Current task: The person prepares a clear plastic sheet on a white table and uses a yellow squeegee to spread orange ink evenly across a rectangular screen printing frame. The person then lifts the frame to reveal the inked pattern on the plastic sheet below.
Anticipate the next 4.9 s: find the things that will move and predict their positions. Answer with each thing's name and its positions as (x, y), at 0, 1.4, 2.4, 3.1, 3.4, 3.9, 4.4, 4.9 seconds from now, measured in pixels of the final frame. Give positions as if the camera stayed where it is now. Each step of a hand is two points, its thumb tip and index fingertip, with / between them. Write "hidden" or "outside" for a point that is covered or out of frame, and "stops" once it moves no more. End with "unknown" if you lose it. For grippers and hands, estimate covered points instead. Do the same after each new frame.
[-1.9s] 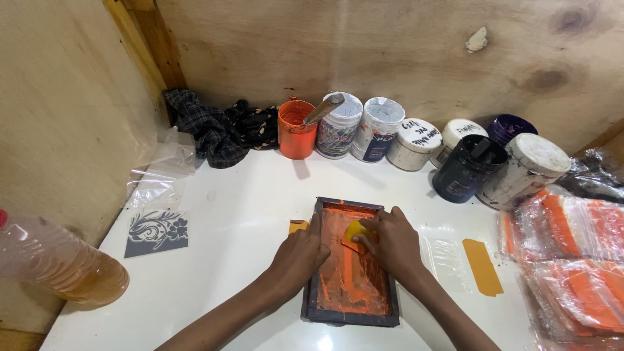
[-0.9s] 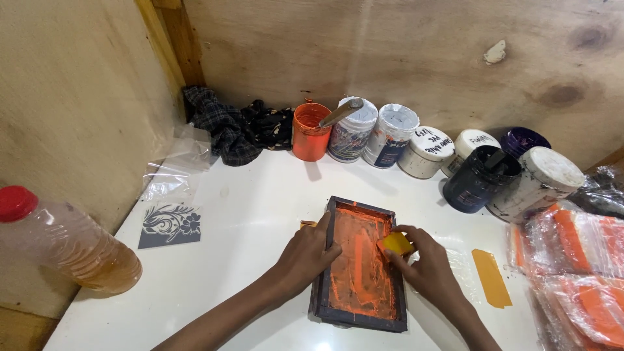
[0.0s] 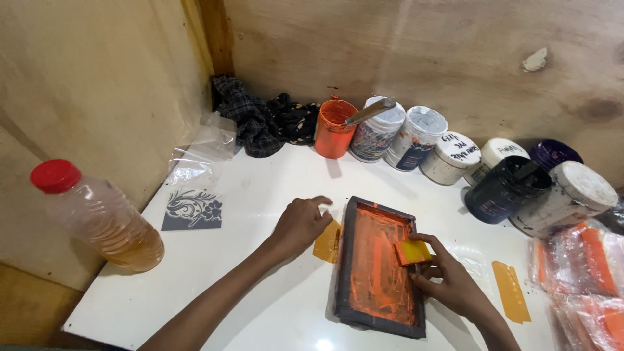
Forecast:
yellow squeegee: (412, 252) (419, 254) (446, 247) (442, 256) stops
rectangular screen printing frame: (380, 265) (400, 263) (417, 258) (411, 269) (411, 269) (411, 270) (410, 271) (416, 271)
clear plastic sheet with orange stripes and yellow tape: (331, 242) (346, 246) (335, 242) (333, 243) stops
left hand: (327, 214)/(317, 232) (335, 253)/(331, 258) (314, 242)/(300, 245) (321, 236)/(310, 236) (318, 236)/(309, 235) (320, 235)/(309, 235) (339, 219)/(325, 225) (383, 303)/(386, 266)
right hand: (411, 273)/(408, 241) (419, 275)/(413, 248) (446, 267)/(440, 242) (445, 277)/(435, 249) (445, 274)/(437, 250) (445, 276)/(436, 250) (443, 276)/(436, 251) (443, 262)/(451, 234)

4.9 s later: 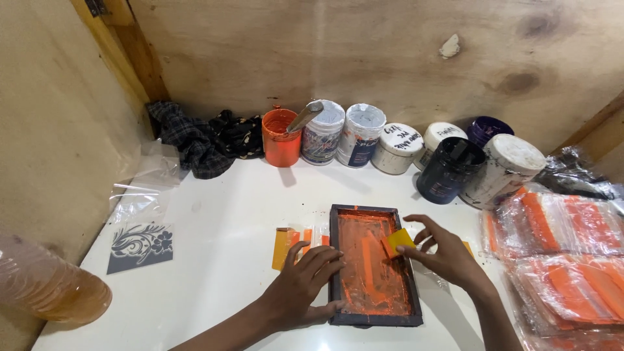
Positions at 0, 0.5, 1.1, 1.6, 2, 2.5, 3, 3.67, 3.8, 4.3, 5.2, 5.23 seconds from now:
dark plaid cloth: (191, 141) (191, 141) (191, 141) (194, 136) (196, 139) (199, 144) (200, 144) (199, 146) (198, 145) (200, 143) (210, 151) (210, 151)
left hand: (344, 302)/(343, 265) (343, 302)/(340, 258) (232, 163)/(226, 148) (221, 160)/(222, 162) (212, 154)/(215, 154) (215, 155)/(219, 154) (214, 154)/(219, 153) (222, 157)/(223, 154) (224, 157)/(225, 155) (214, 160)/(216, 152) (339, 282)/(335, 233) (341, 290)/(337, 238)
right hand: (400, 250)/(406, 221) (415, 216)/(418, 219) (408, 219)/(408, 217) (284, 178)/(285, 176) (223, 152)/(237, 165) (227, 157)/(232, 160) (230, 149)/(234, 161) (228, 155)/(237, 177) (227, 156)/(231, 175) (244, 178)/(234, 159) (402, 233)/(403, 225) (401, 234)/(401, 225)

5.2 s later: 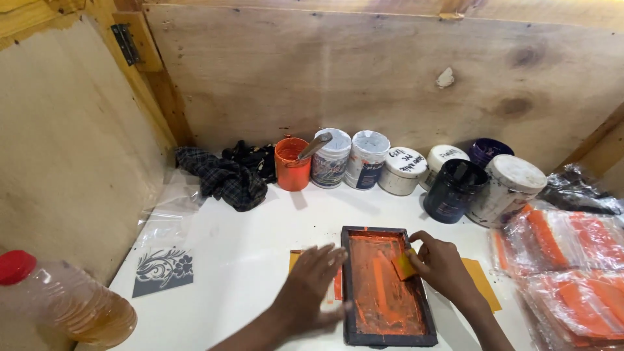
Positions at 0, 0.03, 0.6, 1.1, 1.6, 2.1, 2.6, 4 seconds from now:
yellow squeegee: (405, 264) (404, 265) (394, 242) (382, 239) (387, 259) (385, 285) (378, 271) (369, 245)
left hand: (350, 302)/(344, 254) (352, 310)/(346, 259) (356, 337)/(350, 279) (358, 348)/(352, 282) (358, 350)/(349, 281) stops
right hand: (409, 253)/(409, 246) (408, 254)/(408, 246) (403, 242)/(394, 231) (384, 243)/(383, 237) (404, 272)/(390, 263) (406, 305)/(388, 289) (392, 276)/(381, 271) (374, 249)/(369, 240)

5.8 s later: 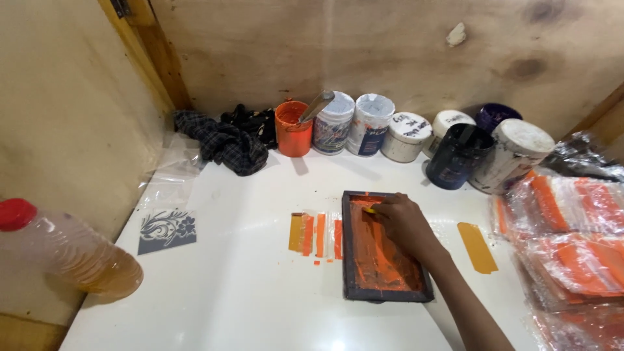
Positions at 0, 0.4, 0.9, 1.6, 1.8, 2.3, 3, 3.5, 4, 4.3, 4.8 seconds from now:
yellow squeegee: (371, 211) (370, 211) (370, 212) (370, 227) (370, 227) (371, 246) (374, 274) (374, 203) (371, 226) (374, 254) (384, 260)
left hand: outside/(345, 339) (359, 312)/(356, 234) (358, 307)/(351, 237) (359, 305)/(354, 237) (359, 307)/(354, 237) (358, 309)/(352, 239) (356, 308)/(351, 234) (356, 306)/(352, 232) (357, 306)/(351, 232) (357, 307)/(351, 232) (350, 304)/(346, 226)
right hand: (376, 215)/(371, 213) (378, 217)/(369, 211) (378, 215)/(370, 216) (379, 230)/(370, 230) (381, 229)/(372, 229) (385, 249)/(374, 250) (389, 284)/(375, 275) (388, 210)/(377, 202) (385, 235)/(373, 224) (381, 275)/(376, 253) (404, 259)/(384, 252)

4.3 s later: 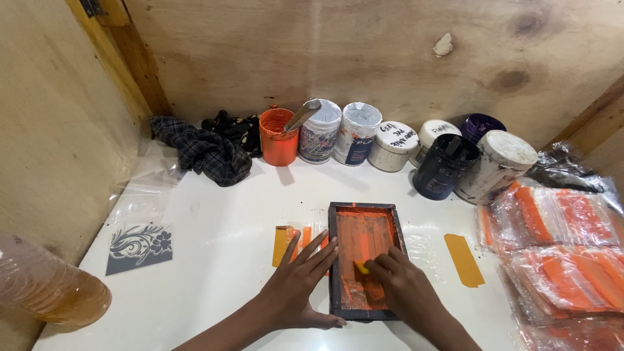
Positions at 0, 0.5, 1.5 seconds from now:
yellow squeegee: (363, 267) (373, 276) (388, 230)
left hand: (346, 328)/(339, 247) (339, 325)/(334, 240) (286, 226)/(294, 230)
right hand: (370, 289)/(364, 266) (394, 274)/(374, 268) (409, 226)/(396, 215)

